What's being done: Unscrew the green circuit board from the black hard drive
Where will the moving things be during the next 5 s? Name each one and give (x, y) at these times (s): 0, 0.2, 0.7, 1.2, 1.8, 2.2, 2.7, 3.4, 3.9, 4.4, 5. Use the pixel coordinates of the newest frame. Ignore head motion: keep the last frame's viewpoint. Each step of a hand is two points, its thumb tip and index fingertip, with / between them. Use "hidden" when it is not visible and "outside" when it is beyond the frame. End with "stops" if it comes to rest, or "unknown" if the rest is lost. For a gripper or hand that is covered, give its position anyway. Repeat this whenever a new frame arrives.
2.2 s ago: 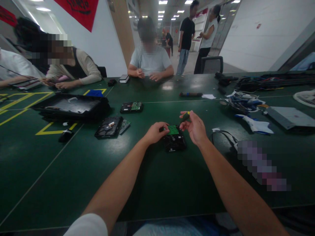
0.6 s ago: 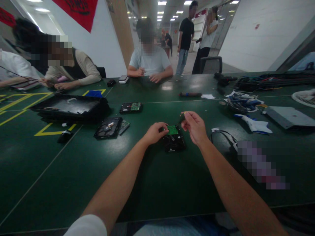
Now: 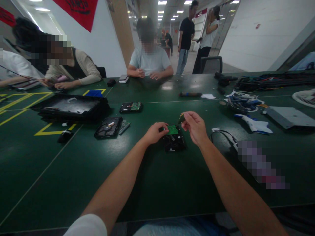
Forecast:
right hand: (185, 113)/(183, 114) (186, 113)/(184, 114) (186, 113)/(185, 115) (186, 113)/(184, 115) (191, 111)/(183, 113) (186, 113)/(183, 114) stops

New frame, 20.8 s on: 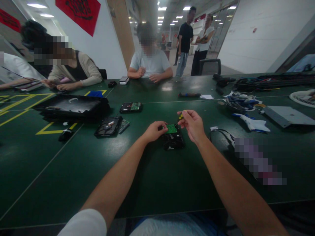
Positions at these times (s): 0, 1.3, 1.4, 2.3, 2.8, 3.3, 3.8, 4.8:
right hand: (184, 111)/(183, 112) (185, 110)/(183, 110) (184, 111)/(182, 110) (186, 110)/(183, 111) (186, 110)/(184, 112) (187, 110)/(184, 111) (183, 111)/(184, 112) (181, 118)/(185, 105)

